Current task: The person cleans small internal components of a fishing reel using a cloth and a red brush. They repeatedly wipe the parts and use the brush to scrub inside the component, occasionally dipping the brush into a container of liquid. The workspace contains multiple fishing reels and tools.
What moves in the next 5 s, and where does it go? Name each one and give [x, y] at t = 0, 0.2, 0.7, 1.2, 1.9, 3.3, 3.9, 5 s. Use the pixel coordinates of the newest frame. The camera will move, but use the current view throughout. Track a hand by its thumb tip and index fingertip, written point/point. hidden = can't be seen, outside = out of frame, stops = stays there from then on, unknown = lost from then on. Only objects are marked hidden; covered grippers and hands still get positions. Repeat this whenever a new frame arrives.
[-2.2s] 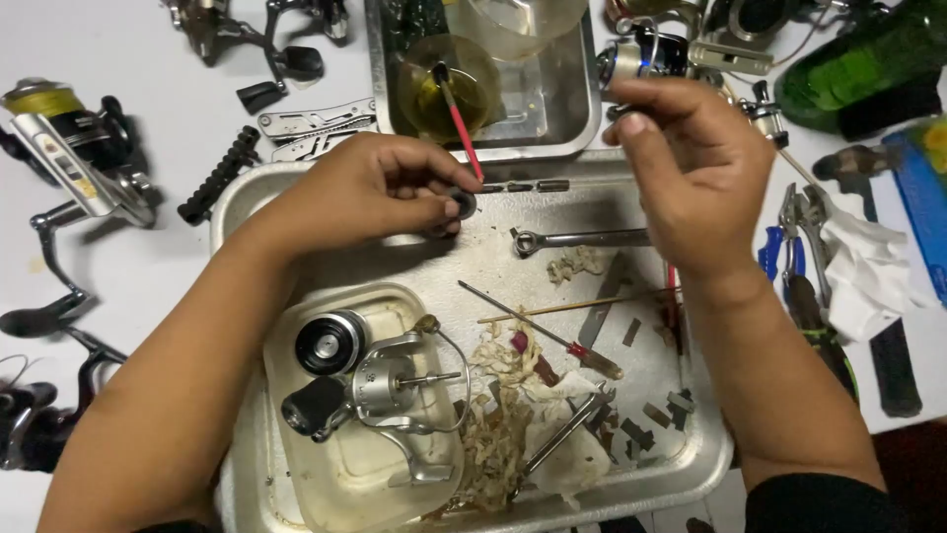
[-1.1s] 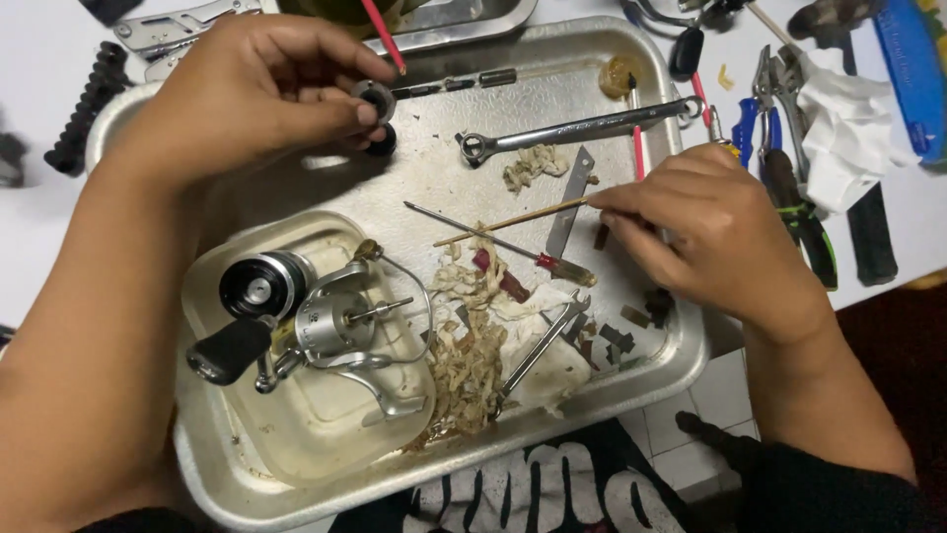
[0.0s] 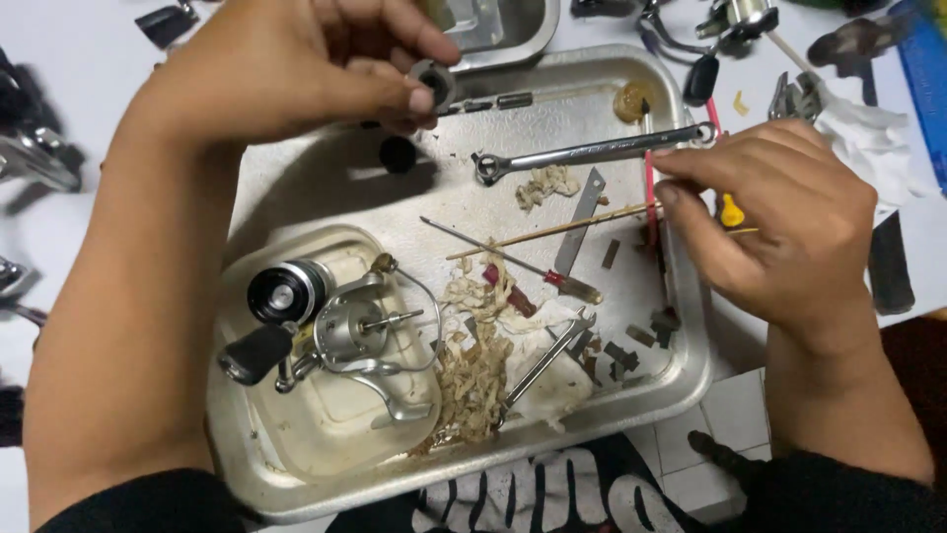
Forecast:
small round gray metal reel part: [431, 84] [421, 98] [422, 99] [434, 114] [443, 144] [441, 139] [442, 126] [441, 120]
left hand: [419, 103]/[447, 59] [410, 123]/[436, 74] [413, 134]/[441, 80] [420, 142]/[457, 89] [423, 168]/[466, 130] [424, 167]/[448, 126] [426, 149]/[450, 112] [421, 138]/[455, 95]
right hand: [666, 171]/[663, 169] [711, 145]/[706, 144] [649, 147]/[640, 141] [465, 125]/[474, 109] [455, 155]/[464, 132] [458, 126]/[464, 134] [473, 105]/[471, 114] [454, 141]/[461, 130]

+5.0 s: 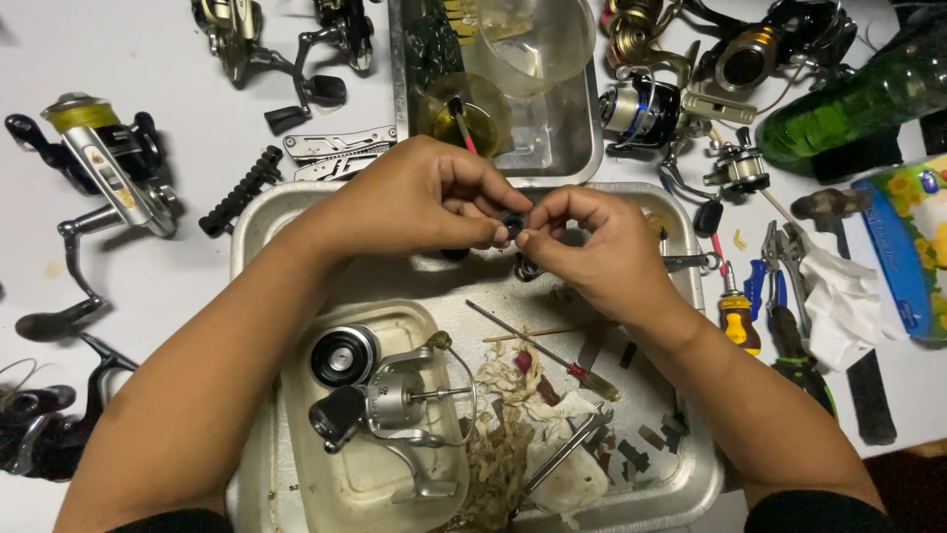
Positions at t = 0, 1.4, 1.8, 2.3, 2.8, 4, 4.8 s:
small round gray metal reel part: [511, 227] [508, 215] [502, 199] [496, 193] [489, 179] [483, 172] [443, 109]
large crumpled stained tissue: [509, 370] [509, 370] [509, 370] [505, 377] [573, 421] [597, 402] [597, 402]
small twisted stained tissue: [575, 295] [575, 295] [575, 295] [575, 295] [575, 295] [586, 302] [605, 243]
left hand: [496, 241]/[527, 211] [496, 228]/[509, 194] [493, 218]/[503, 178] [488, 209]/[497, 175] [481, 194]/[490, 160] [470, 186]/[487, 152] [434, 125]/[446, 80]
right hand: [515, 243]/[522, 235] [549, 262]/[555, 262] [559, 355]/[542, 317] [527, 403]/[522, 388] [580, 440]/[586, 431] [598, 330]/[584, 307] [613, 241]/[604, 198]

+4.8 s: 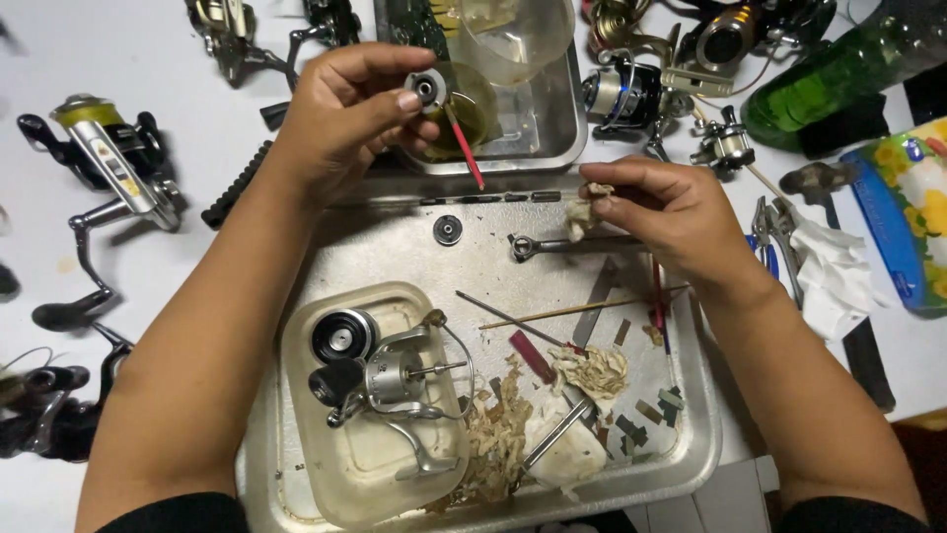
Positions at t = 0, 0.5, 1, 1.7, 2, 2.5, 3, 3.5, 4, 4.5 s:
small round gray metal reel part: [426, 89] [433, 96] [441, 109] [439, 107] [440, 108] [438, 106] [437, 106] [433, 99] [398, 54] [392, 49]
small twisted stained tissue: [586, 209] [583, 166] [550, 176] [536, 137] [521, 226] [568, 201] [506, 205] stops
tiny scrap of stained tissue: hidden hidden hidden hidden hidden [551, 110] [542, 153] hidden hidden hidden
left hand: [418, 103]/[428, 61] [426, 110]/[437, 71] [435, 124]/[450, 87] [434, 121]/[447, 80] [433, 122]/[446, 83] [429, 120]/[442, 80] [431, 120]/[444, 78] [425, 111]/[436, 67] [394, 66]/[400, 26] [389, 59]/[392, 20]
right hand: [597, 212]/[587, 171] [618, 147]/[598, 146] [568, 136]/[545, 127] [540, 135]/[518, 110] [526, 212]/[513, 195] [555, 107]/[538, 100] [542, 144]/[530, 137] [489, 100]/[470, 82] [445, 93]/[434, 81] [422, 99]/[434, 98]

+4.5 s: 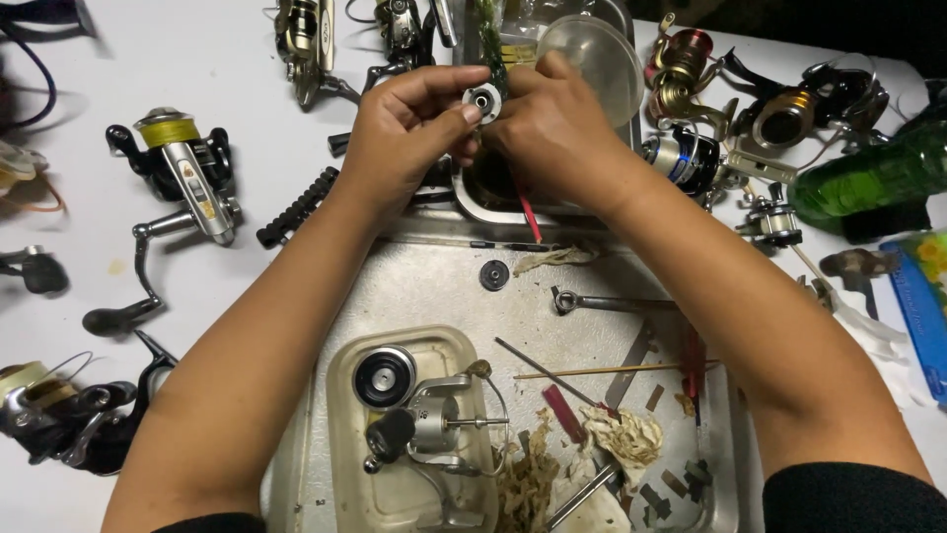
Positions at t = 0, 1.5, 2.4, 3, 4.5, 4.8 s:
small round gray metal reel part: [482, 102] [554, 216] [553, 216] [547, 221] [549, 222] [549, 229]
tiny scrap of stained tissue: hidden [591, 201] [569, 214] [559, 232] stops
left hand: [479, 112]/[486, 76] [543, 224]/[565, 195] [546, 226]/[556, 198] [537, 226]/[557, 200] [541, 227]/[558, 206] [540, 233]/[560, 209]
right hand: [488, 143]/[500, 143] [589, 216]/[596, 189] [572, 227]/[568, 220] [562, 243]/[557, 240] [566, 238]/[571, 231] [565, 239]/[572, 231]

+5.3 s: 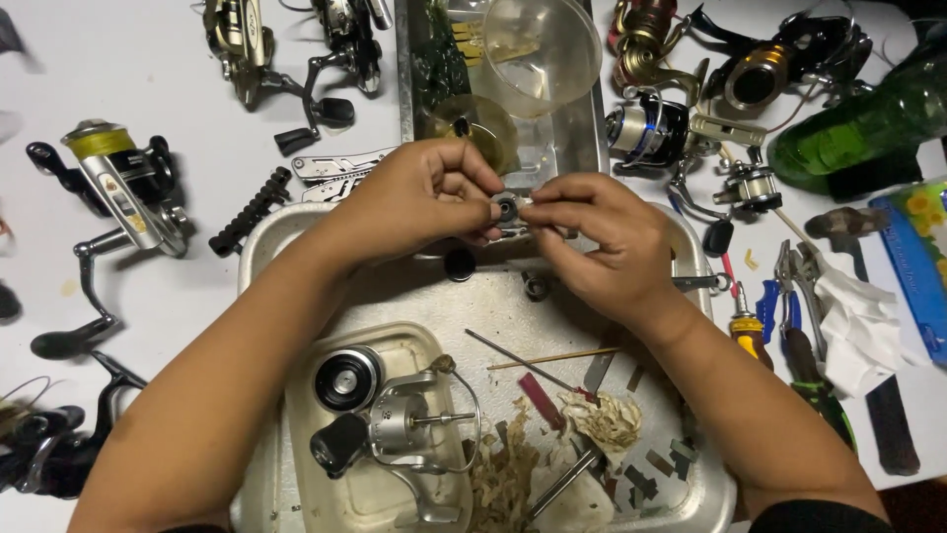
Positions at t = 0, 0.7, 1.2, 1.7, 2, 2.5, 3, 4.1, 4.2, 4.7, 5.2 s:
tiny scrap of stained tissue: [522, 206] [515, 221] [513, 223] [513, 221] [513, 222] [508, 240] [520, 214] [520, 215] [521, 212] [513, 224] [518, 227]
left hand: [492, 219]/[501, 188] [489, 221]/[505, 195] [490, 226]/[508, 209] [491, 225]/[501, 201] [493, 227]/[503, 205] [486, 230]/[501, 210] [494, 222]/[509, 195] stops
right hand: [533, 218]/[523, 213] [529, 228]/[520, 223] [520, 223]/[513, 209] [519, 222]/[518, 220] [520, 218]/[519, 217] [516, 231]/[518, 231] [532, 217]/[534, 207] [527, 213]/[529, 208] [525, 214]/[530, 209] [519, 226]/[524, 228] [526, 223]/[525, 225]

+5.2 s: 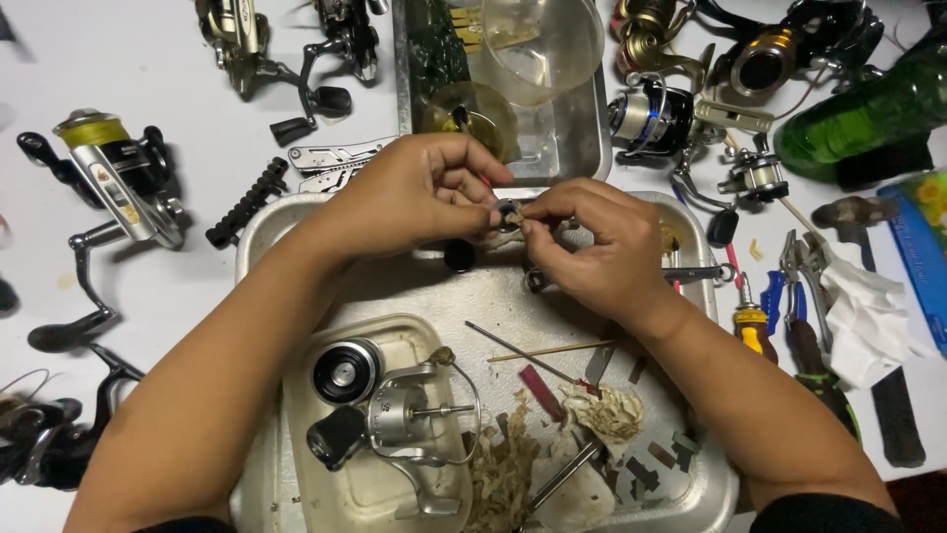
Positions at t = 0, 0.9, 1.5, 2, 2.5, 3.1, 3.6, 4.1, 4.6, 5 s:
tiny scrap of stained tissue: [516, 218] [516, 221] [513, 223] [515, 220] [516, 219] [544, 212] [529, 194] [539, 187] [542, 197] [542, 196]
left hand: [488, 221]/[506, 183] [489, 217]/[503, 193] [494, 197]/[517, 183] [500, 211]/[510, 191] [497, 223]/[512, 203] [499, 209]/[509, 187] [502, 212]/[512, 185] [498, 214]/[517, 173] [504, 224]/[522, 187] [499, 219]/[520, 186]
right hand: [524, 214]/[523, 215] [520, 223]/[520, 224] [521, 222]/[516, 220] [527, 212]/[520, 208] [525, 209]/[518, 209] [551, 208]/[550, 204] [538, 195]/[536, 166] [540, 200]/[542, 166] [531, 211]/[531, 180] [529, 212]/[534, 178]

